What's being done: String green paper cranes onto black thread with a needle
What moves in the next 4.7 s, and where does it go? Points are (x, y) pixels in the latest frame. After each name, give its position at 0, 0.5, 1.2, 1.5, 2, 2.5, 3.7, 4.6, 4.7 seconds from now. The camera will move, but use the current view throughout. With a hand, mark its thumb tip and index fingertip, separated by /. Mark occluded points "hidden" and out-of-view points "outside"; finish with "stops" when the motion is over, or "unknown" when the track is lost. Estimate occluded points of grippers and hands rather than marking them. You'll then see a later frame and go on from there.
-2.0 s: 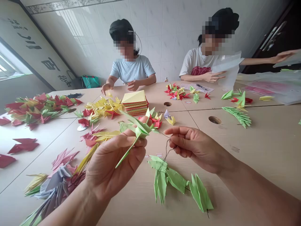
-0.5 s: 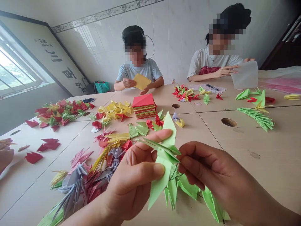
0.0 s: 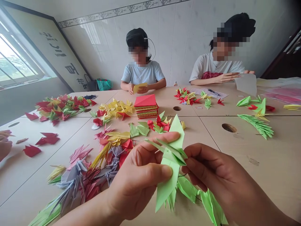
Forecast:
green paper crane: (172, 157) (176, 160) (164, 145) (172, 152) (167, 150) (173, 156) (177, 160) (177, 156) (178, 157)
sewing needle: hidden hidden (173, 157) (183, 160) (178, 160) hidden hidden hidden hidden
left hand: (174, 169)/(179, 134) (178, 172)/(180, 138) (159, 140)/(159, 142) (167, 146)/(172, 145) (162, 144)/(165, 142) (170, 149)/(176, 149) (175, 155)/(176, 150) (175, 153)/(177, 148) (175, 153)/(177, 150)
right hand: (183, 157)/(181, 168) (181, 158)/(180, 168) (181, 172)/(177, 155) (184, 168)/(186, 159) (185, 170)/(186, 161) (182, 165)/(184, 171) (187, 167)/(186, 165) (184, 164)/(188, 178) (183, 165)/(189, 174)

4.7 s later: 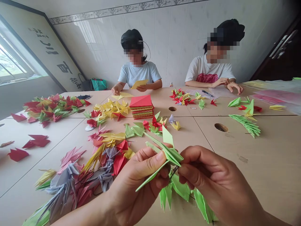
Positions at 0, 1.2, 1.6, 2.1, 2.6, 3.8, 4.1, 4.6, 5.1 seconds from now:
green paper crane: (170, 157) (174, 183) (175, 180) (169, 167) (135, 186) outside outside outside outside
green paper cranes strung on black thread: (181, 189) (190, 190) (193, 190) (188, 199) (182, 205) (173, 214) (175, 217) (179, 221) (178, 221)
sewing needle: hidden hidden (224, 122) hidden hidden (231, 180) stops
left hand: (167, 154)/(170, 151) (174, 179)/(169, 186) (180, 177)/(171, 186) (174, 161)/(173, 167) (136, 182)/(138, 179) outside outside outside/(69, 213) outside
right hand: (175, 166)/(181, 173) (191, 150)/(199, 161) (229, 110)/(231, 118) outside (268, 104)/(270, 113) (208, 217)/(198, 191) (216, 208)/(201, 197) (225, 202)/(211, 196) (226, 200)/(211, 194)

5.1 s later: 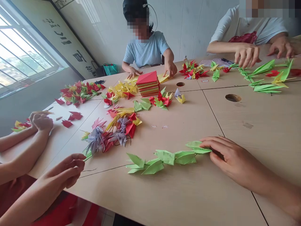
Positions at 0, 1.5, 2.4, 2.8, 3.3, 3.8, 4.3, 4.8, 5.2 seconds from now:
green paper crane: (136, 163) (148, 159) hidden hidden hidden hidden hidden hidden hidden
green paper cranes strung on black thread: (167, 158) (173, 154) (171, 157) (170, 157) (174, 151) (161, 122) (165, 113) (161, 128) (162, 124)
left hand: (79, 164)/(81, 159) (149, 164)/(153, 150) (136, 169)/(136, 157) (136, 179)/(138, 167) (154, 172)/(159, 151) (162, 92)/(168, 96) (164, 97)/(167, 99) (162, 109)/(170, 105) (164, 103)/(167, 100)
right hand: (211, 150)/(199, 147) (194, 160)/(186, 148) (152, 177)/(149, 161) (147, 182)/(143, 162) (200, 151)/(193, 140) (170, 108)/(165, 96) (171, 108)/(166, 90) (173, 104)/(172, 102) (174, 105)/(168, 105)

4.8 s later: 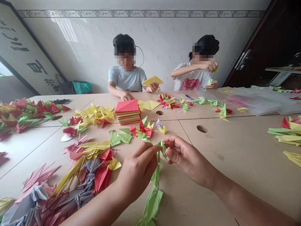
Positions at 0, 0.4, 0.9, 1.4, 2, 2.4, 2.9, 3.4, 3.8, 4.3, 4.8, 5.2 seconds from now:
left hand: (153, 153)/(162, 148) (155, 148)/(159, 144) (153, 155)/(161, 152) (155, 157)/(165, 156) (155, 152)/(160, 150) (160, 157)/(161, 158) (165, 158)/(159, 165) (165, 160)/(156, 163) (163, 166)/(154, 167) (164, 166)/(155, 168) (165, 155)/(156, 166) (166, 165)/(156, 165)
right hand: (166, 149)/(162, 143) (166, 150)/(159, 148) (168, 154)/(171, 155) (167, 157)/(165, 158) (175, 151)/(167, 156) (166, 156)/(168, 162) (164, 160)/(169, 166) (164, 161)/(169, 163) (165, 166)/(170, 167) (165, 165)/(172, 168) (163, 158)/(172, 164) (164, 167)/(172, 166)

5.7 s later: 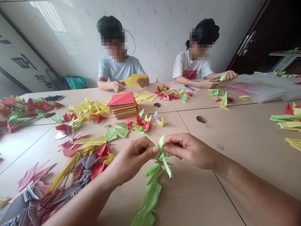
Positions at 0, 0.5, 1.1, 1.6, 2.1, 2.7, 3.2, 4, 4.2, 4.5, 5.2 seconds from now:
green paper cranes strung on black thread: (153, 182) (152, 179) (152, 178) (153, 178) (151, 178) (151, 176) (151, 176) (150, 176) (150, 176) (151, 176) (151, 173)
left hand: (159, 147)/(150, 157) (145, 131)/(141, 141) (153, 147)/(151, 143) (158, 159)/(156, 152) (152, 158)/(154, 153) (150, 154)/(155, 152) (162, 156)/(153, 161) (163, 158)/(154, 162) (162, 160)/(155, 161) (159, 166)/(154, 152) (158, 156)/(155, 155)
right hand: (162, 147)/(172, 156) (165, 137)/(174, 144) (169, 134)/(174, 144) (164, 155)/(169, 159) (170, 152)/(169, 158) (164, 152)/(166, 157) (159, 156)/(167, 159) (161, 158)/(168, 159) (164, 156)/(167, 159) (168, 146)/(168, 145) (165, 152)/(163, 152)

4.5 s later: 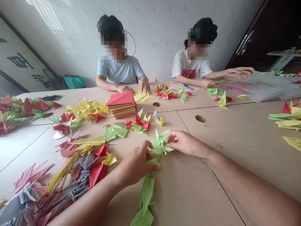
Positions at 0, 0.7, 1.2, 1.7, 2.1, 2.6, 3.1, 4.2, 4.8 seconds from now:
left hand: (158, 166)/(153, 152) (157, 155)/(154, 154) (155, 145)/(157, 145) (155, 158)/(158, 147) (158, 158)/(156, 152) (162, 163)/(157, 159) (160, 159)/(155, 155) (161, 154)/(157, 155) (160, 159)/(155, 154)
right hand: (167, 146)/(167, 144) (164, 152)/(162, 151) (170, 151)/(172, 156) (162, 156)/(159, 154) (168, 156)/(174, 162) (164, 162)/(171, 165) (163, 158)/(169, 162) (158, 155)/(170, 157) (166, 163)/(173, 162)

